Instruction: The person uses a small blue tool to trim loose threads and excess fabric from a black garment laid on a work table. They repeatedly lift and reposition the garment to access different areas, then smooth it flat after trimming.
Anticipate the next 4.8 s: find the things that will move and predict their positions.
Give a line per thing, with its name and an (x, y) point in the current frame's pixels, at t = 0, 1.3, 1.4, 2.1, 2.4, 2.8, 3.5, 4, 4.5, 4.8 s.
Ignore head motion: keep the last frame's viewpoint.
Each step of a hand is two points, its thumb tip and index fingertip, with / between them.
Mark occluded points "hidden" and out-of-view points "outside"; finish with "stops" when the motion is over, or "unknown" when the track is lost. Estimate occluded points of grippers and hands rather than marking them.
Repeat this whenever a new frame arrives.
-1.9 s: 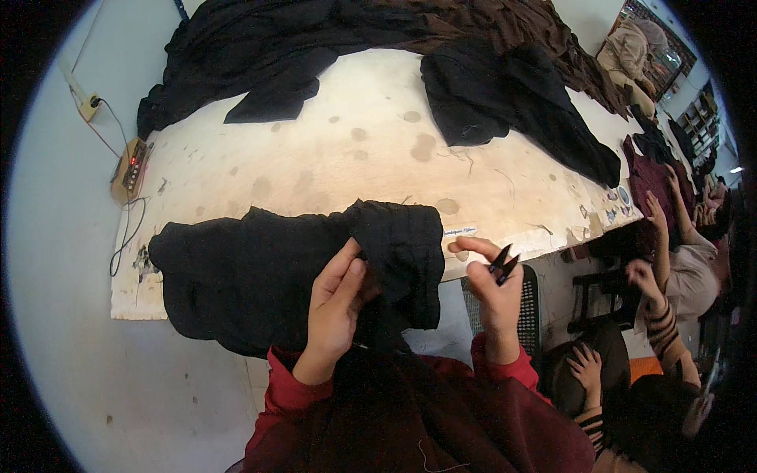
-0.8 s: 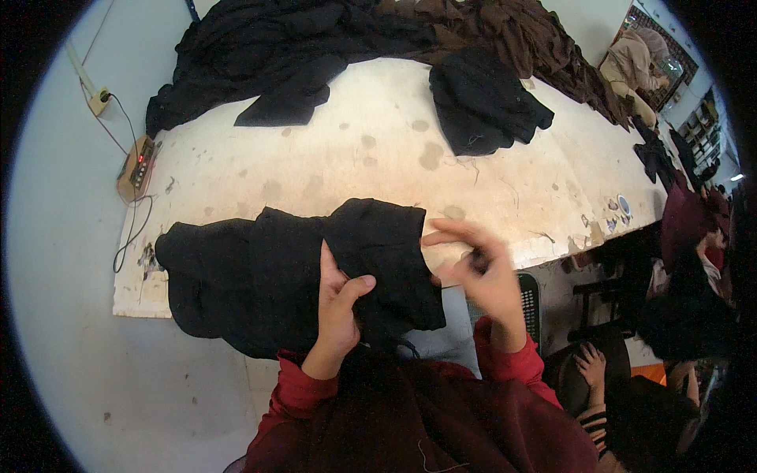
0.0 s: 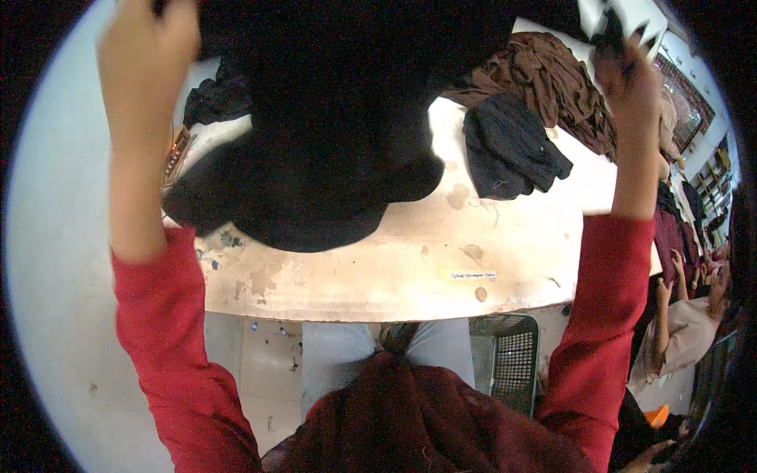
black pleated garment: (331, 106) (362, 221) (363, 223) (355, 238) (353, 238) (353, 235) (346, 228) stops
small blue thread snips: (627, 50) (483, 286) (477, 289) (437, 350) (530, 312) (450, 315) (469, 321) (442, 339) (423, 347) (437, 332)
left hand: (201, 49)/(198, 33) (366, 251)/(357, 242) (362, 261)/(356, 250) (372, 338)/(383, 342) (389, 368)/(390, 361) (343, 322)/(335, 312) (374, 342)/(383, 328) (387, 317)/(393, 305) (392, 318)/(398, 307) (394, 321)/(398, 313)
right hand: (607, 47)/(593, 47) (452, 287)/(441, 275) (448, 289)/(438, 277) (408, 349)/(405, 340) (509, 293)/(514, 284) (419, 310)/(421, 293) (450, 325)/(436, 305) (434, 335)/(411, 322) (408, 332)/(400, 325) (406, 323)/(406, 310)

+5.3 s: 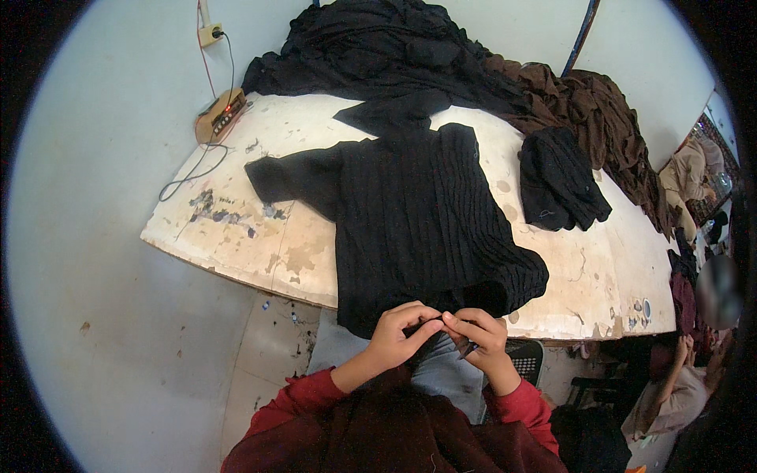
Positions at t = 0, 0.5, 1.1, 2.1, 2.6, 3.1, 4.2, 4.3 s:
black pleated garment: (414, 221) (414, 219) (414, 220) (409, 227) (419, 239) (413, 246) (478, 337) (494, 366)
small blue thread snips: (466, 348) (462, 337) (463, 338) (453, 333) (443, 364) hidden hidden hidden
left hand: (439, 324)/(440, 318) (434, 321)/(433, 316) (433, 312)/(429, 318) (429, 346)/(422, 341) (414, 378)/(411, 374) (411, 320)/(419, 286) (360, 251)/(362, 239) (362, 253)/(365, 241)
right hand: (447, 327)/(443, 313) (441, 325)/(442, 312) (440, 323)/(442, 316) (431, 338)/(430, 341) (429, 383)/(421, 367) (423, 169)/(431, 154) (511, 355)/(503, 342) (529, 398)/(523, 386)

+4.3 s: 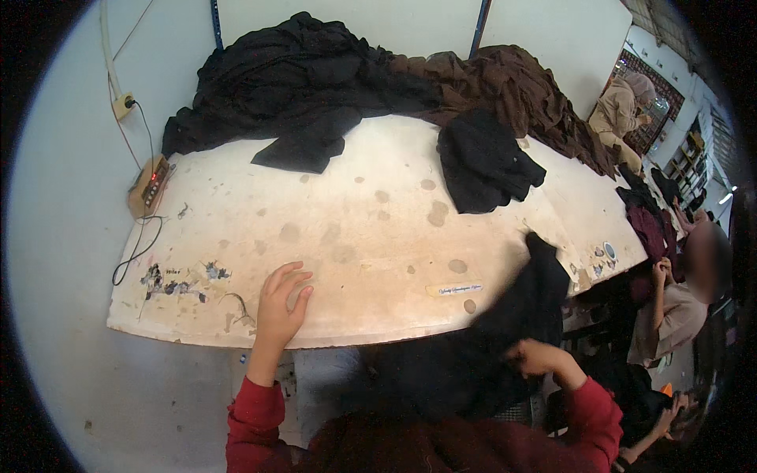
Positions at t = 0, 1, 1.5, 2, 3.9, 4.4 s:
black pleated garment: (486, 163) (367, 207) (397, 238) (473, 97) (366, 261) (381, 251)
small blue thread snips: hidden hidden (520, 202) (652, 122) (403, 304) (352, 340)
left hand: (310, 288)/(309, 276) (306, 277)/(299, 260) (307, 225)/(293, 207) (262, 38)/(247, 27) (247, 344)/(246, 323) (308, 330)/(307, 324)
right hand: (518, 373)/(508, 364) (379, 302)/(353, 294) (497, 212)/(487, 203) (629, 96)/(629, 93) (381, 306)/(383, 309) (333, 343)/(322, 317)

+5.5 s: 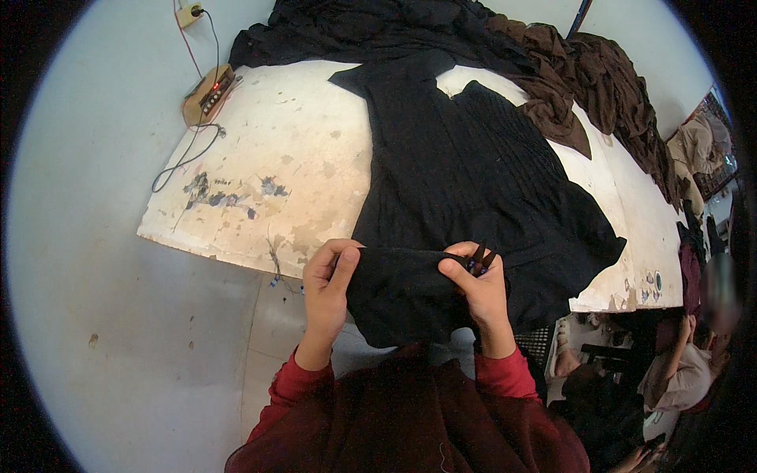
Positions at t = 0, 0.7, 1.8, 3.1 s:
black pleated garment: (467, 213) (450, 224) (430, 216) (429, 208)
small blue thread snips: (480, 261) (490, 262) (571, 218) (568, 241)
left hand: (351, 248)/(359, 250) (300, 197)/(311, 210) (324, 190)/(339, 193) (307, 131)/(326, 136)
right hand: (436, 264)/(439, 260) (468, 273)/(481, 258) (552, 213)/(546, 212) (543, 235)/(539, 233)

